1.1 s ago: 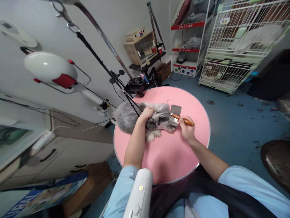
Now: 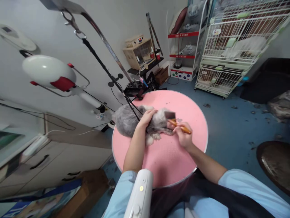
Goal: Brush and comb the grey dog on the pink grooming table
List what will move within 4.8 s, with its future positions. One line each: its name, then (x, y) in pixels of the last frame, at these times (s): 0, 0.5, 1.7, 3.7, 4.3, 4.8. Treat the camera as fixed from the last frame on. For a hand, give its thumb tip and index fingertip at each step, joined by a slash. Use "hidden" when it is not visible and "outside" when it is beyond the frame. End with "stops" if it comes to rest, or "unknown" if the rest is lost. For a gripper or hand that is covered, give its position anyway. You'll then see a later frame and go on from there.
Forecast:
slicker brush with wooden handle: (174, 123) (172, 128) (165, 133) (169, 127) (175, 116) (172, 120)
fluffy grey dog: (140, 121) (143, 124) (143, 124) hidden (143, 126) (143, 125)
left hand: (156, 109)/(158, 111) (153, 127)/(158, 132) (157, 128)/(160, 127) unknown
right hand: (173, 126)/(174, 126) (179, 123)/(179, 126) (168, 129)/(169, 129) (171, 124)/(171, 121) (172, 120)/(173, 118) (173, 118)/(174, 116)

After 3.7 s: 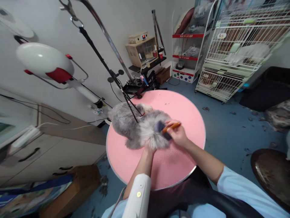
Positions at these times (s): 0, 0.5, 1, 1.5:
slicker brush with wooden handle: (166, 129) (173, 119) (170, 122) (165, 132)
right hand: (168, 126)/(169, 124) (169, 122)/(170, 120) (171, 120)/(172, 119) (168, 124)/(168, 123)

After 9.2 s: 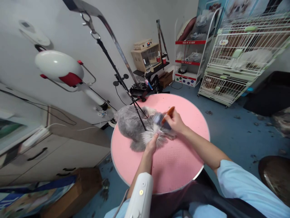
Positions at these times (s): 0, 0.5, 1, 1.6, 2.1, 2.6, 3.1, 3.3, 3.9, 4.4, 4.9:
slicker brush with wooden handle: (164, 120) (167, 111) (170, 114) (185, 114) (156, 144) (150, 150) (155, 136) (156, 137) (153, 136) (149, 155) (154, 137)
right hand: (162, 115)/(163, 113) (164, 111)/(165, 109) (169, 112)/(169, 112) (185, 115)/(186, 117) (159, 156)/(153, 155) (153, 156)/(148, 156) (152, 152)/(150, 153) (153, 151)/(152, 154) (153, 154)/(153, 156) (152, 161)/(154, 165) (154, 151)/(155, 153)

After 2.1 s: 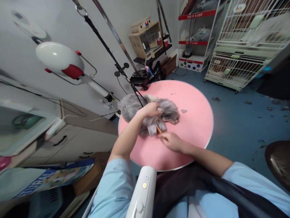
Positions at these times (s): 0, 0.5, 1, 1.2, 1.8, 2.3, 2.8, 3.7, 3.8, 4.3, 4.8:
slicker brush with wooden handle: (159, 130) (153, 136) (157, 122) (159, 124) (156, 123) (152, 140) (156, 123) (155, 128) (153, 136) (155, 129) (157, 127)
fluffy grey dog: (147, 115) (148, 113) (146, 112) (146, 113) (145, 113) (146, 114) (142, 113) (139, 115) stops
left hand: (160, 113)/(158, 112) (159, 113)/(157, 112) (158, 113)/(157, 113) (159, 112)/(156, 112) (160, 112)/(156, 111) (161, 113)/(157, 111) (161, 110)/(153, 107) (154, 114)/(147, 111) stops
right hand: (161, 140)/(156, 140) (156, 140)/(152, 141) (156, 137)/(154, 137) (156, 136)/(155, 138) (156, 138)/(156, 141) (155, 145)/(157, 148) (157, 136)/(158, 138) (157, 140)/(159, 141) stops

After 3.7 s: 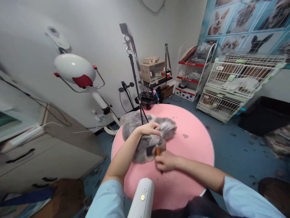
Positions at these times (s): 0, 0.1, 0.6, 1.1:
slicker brush with wooden handle: (157, 151) (154, 161) (156, 152) (159, 150)

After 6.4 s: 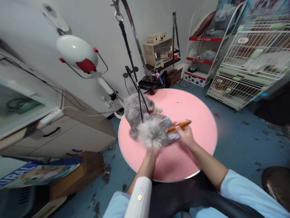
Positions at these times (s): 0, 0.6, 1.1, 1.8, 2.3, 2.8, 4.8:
slicker brush with wooden handle: (171, 129) (171, 128) (165, 138) (170, 124) (182, 132) (169, 127) (184, 126)
left hand: (155, 128)/(161, 126) (155, 130)/(160, 122) (160, 135)/(160, 132) (166, 138)/(164, 137) (161, 132)/(162, 133) (160, 133)/(161, 132) (158, 126)/(166, 136)
right hand: (176, 129)/(175, 129) (173, 127)/(171, 128) (169, 127)/(169, 128) (168, 121)/(169, 122) (187, 127)/(187, 128) (172, 120)/(173, 122) (183, 129)/(183, 130)

